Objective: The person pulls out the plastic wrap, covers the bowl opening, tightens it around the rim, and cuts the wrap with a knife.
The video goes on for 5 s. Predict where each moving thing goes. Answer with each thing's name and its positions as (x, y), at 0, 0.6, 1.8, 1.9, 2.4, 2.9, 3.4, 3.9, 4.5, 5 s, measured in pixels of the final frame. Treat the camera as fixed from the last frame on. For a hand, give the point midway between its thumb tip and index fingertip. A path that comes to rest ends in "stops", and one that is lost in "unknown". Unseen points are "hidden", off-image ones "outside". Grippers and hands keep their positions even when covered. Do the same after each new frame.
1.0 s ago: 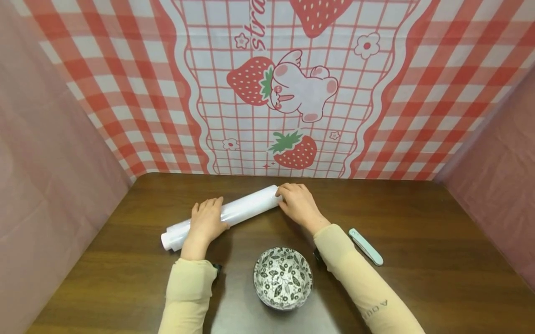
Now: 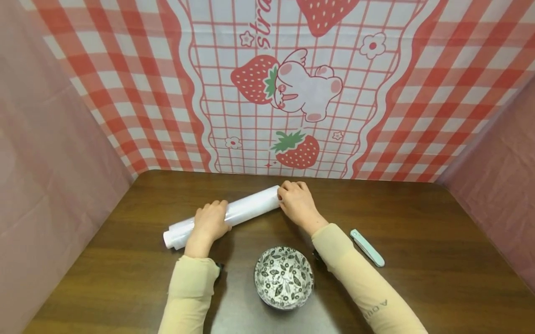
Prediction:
roll of plastic wrap: (224, 216) (235, 218) (264, 222) (267, 222) (273, 224) stops
left hand: (235, 216) (244, 216) (269, 220) (272, 220) (276, 222) (271, 219) (270, 219) (262, 217) (254, 220) (255, 221)
right hand: (285, 200) (296, 202) (327, 218) (332, 221) (337, 227) (336, 225) (339, 220) (338, 210) (334, 200) (332, 199)

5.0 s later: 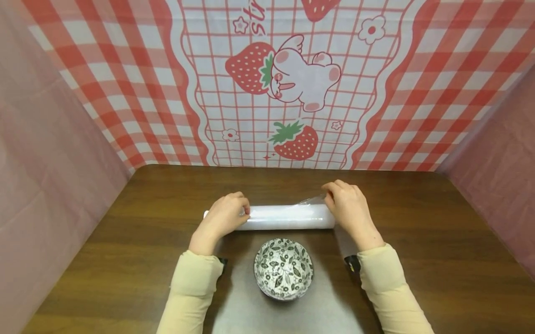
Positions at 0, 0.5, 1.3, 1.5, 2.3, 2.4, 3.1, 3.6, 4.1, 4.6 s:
left hand: (253, 214) (251, 210) (240, 202) (241, 214) (238, 212) (237, 211) (240, 200) (241, 199) (244, 194) (245, 189)

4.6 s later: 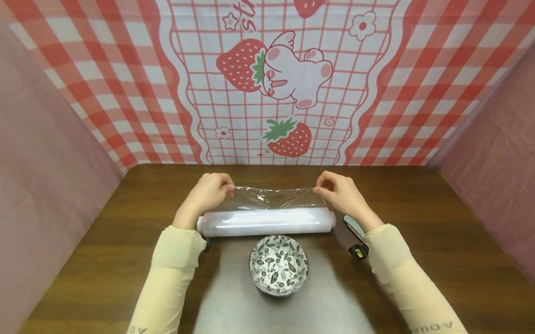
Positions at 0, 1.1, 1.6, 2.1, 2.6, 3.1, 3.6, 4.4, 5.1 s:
roll of plastic wrap: (267, 222) (274, 223) (275, 224) (276, 226) (277, 230) (277, 231) stops
left hand: (239, 188) (244, 173) (244, 165) (245, 156) (245, 150) (242, 165) (244, 152) (239, 169) (231, 259)
right hand: (321, 189) (331, 170) (334, 159) (335, 152) (337, 146) (344, 158) (341, 149) (349, 161) (363, 253)

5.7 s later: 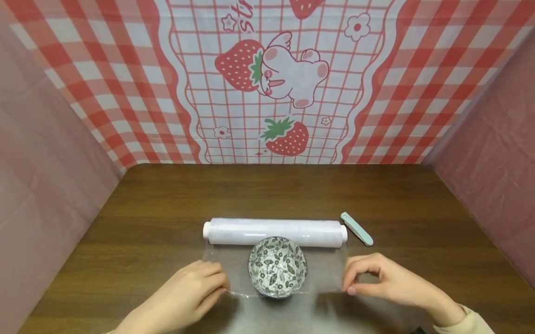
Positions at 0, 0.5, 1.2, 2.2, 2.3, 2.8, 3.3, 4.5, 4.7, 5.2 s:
left hand: (233, 288) (237, 296) (244, 281) (247, 271) (243, 272) (247, 274) (254, 275) (262, 282) stops
right hand: (352, 290) (343, 303) (325, 287) (311, 276) (313, 275) (310, 276) (306, 280) (299, 281) (299, 280) (311, 272)

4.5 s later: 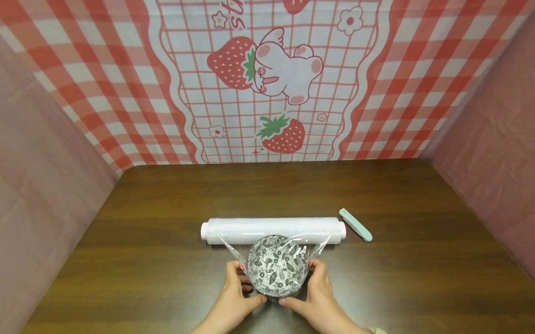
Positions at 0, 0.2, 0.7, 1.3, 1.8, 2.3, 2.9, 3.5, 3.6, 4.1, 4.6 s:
mint green folding knife: (355, 225) (355, 225) (355, 225) (355, 225) (355, 225) (355, 225) (355, 225) (353, 222) (353, 221) (355, 210) (342, 199)
left hand: (260, 281) (260, 281) (258, 279) (256, 277) (236, 269) (258, 248) (278, 214) (284, 205) (286, 207) (291, 212) (298, 209)
right hand: (297, 278) (298, 278) (310, 269) (317, 260) (333, 250) (360, 219) (360, 218) (357, 222) (358, 223) (360, 209) (343, 197)

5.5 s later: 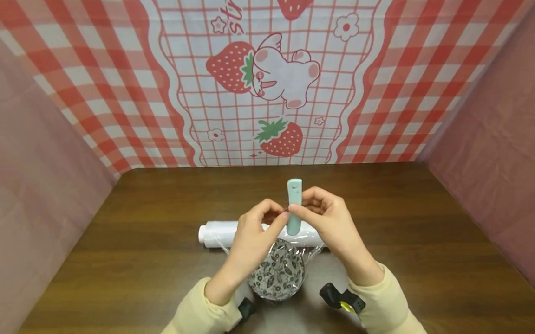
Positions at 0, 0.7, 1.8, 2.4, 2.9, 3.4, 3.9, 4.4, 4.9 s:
mint green folding knife: (294, 206) (289, 209) (292, 209) (292, 207) (293, 205) (293, 209) (291, 213) (291, 218) (302, 224)
left hand: (293, 213) (285, 213) (274, 206) (266, 201) (263, 199) (261, 200) (261, 200) (265, 202) (276, 213)
right hand: (297, 205) (290, 205) (291, 206) (290, 208) (292, 210) (294, 214) (294, 217) (298, 224) (308, 232)

